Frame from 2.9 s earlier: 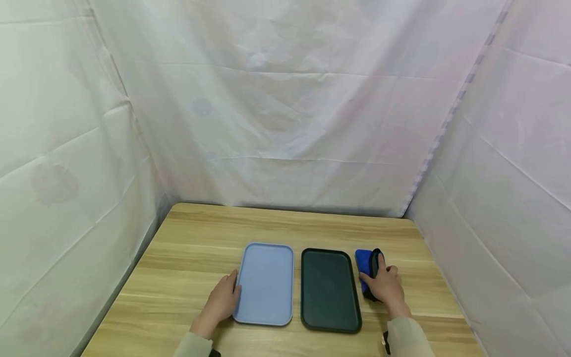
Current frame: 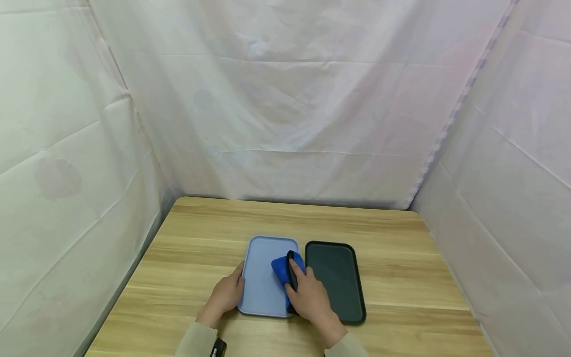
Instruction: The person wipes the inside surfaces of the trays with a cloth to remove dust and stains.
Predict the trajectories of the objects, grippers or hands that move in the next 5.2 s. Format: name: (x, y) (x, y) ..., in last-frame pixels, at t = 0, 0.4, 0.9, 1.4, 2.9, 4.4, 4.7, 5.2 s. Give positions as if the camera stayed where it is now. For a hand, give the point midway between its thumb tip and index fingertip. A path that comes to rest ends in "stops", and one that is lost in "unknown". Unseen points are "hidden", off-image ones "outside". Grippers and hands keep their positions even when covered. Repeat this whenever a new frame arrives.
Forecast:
blue and black folded cloth: (290, 276) (286, 280) (286, 283) (284, 293) (258, 297) (259, 279) (260, 273) (260, 265)
right hand: (287, 275) (282, 277) (282, 282) (281, 294) (253, 291) (253, 270) (254, 265) (256, 256)

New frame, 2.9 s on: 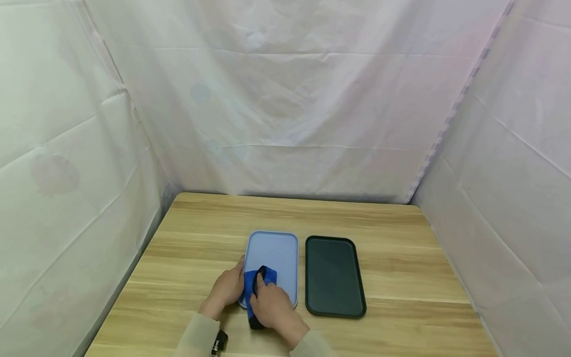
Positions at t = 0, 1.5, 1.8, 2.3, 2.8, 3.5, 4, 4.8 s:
blue and black folded cloth: (259, 292) (260, 274) (260, 268) (260, 260) (262, 253) (269, 250) (276, 250) (284, 254)
right hand: (253, 286) (253, 266) (254, 260) (256, 252) (256, 247) (264, 243) (272, 243) (279, 248)

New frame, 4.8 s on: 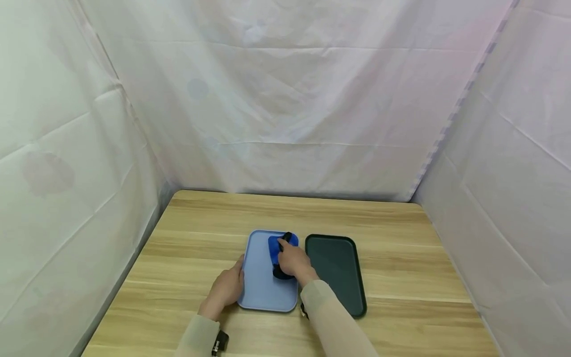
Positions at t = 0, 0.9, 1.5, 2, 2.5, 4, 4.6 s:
blue and black folded cloth: (283, 254) (282, 270) (281, 281) (280, 285) (275, 285) (257, 282) (257, 276)
right hand: (278, 247) (276, 263) (275, 274) (272, 279) (267, 279) (247, 274) (250, 270)

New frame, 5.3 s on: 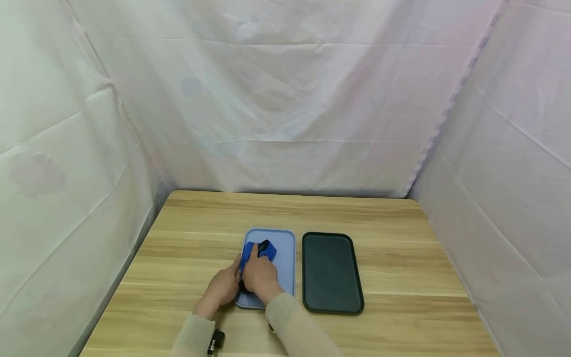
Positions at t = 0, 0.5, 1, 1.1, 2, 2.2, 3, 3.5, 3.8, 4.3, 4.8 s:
blue and black folded cloth: (256, 264) (256, 256) (259, 251) (259, 250) (268, 247) (271, 249) (280, 251) (281, 255) (280, 258) (280, 264) (279, 270)
right hand: (249, 259) (251, 250) (253, 242) (253, 241) (261, 243) (263, 243) (272, 245) (273, 250) (273, 254) (273, 259) (272, 265)

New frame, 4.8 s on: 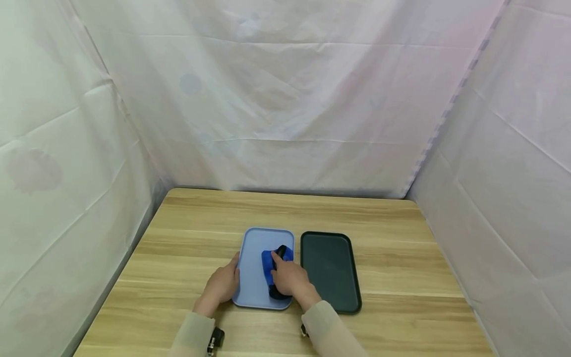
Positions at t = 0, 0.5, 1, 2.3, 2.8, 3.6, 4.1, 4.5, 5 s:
blue and black folded cloth: (277, 270) (276, 277) (276, 283) (261, 285) (254, 285) (253, 282) (253, 273) (254, 265) (255, 256)
right hand: (270, 264) (269, 272) (268, 279) (252, 279) (244, 278) (244, 273) (247, 263) (248, 255) (250, 247)

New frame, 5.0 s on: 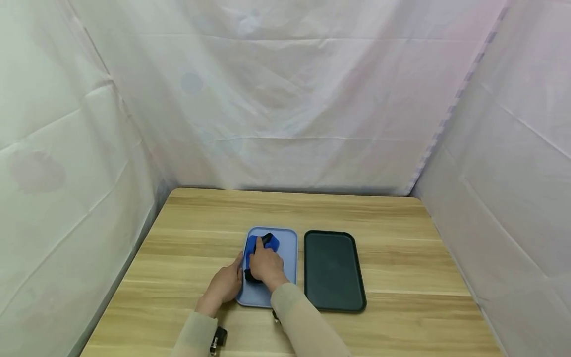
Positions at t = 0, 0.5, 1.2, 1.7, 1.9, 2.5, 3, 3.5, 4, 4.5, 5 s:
blue and black folded cloth: (259, 256) (262, 250) (268, 247) (274, 248) (276, 247) (281, 249) (282, 252) (282, 257) (281, 263) (280, 269) (280, 276)
right hand: (253, 247) (256, 241) (261, 241) (267, 241) (268, 242) (273, 245) (274, 248) (274, 252) (273, 257) (272, 264) (271, 271)

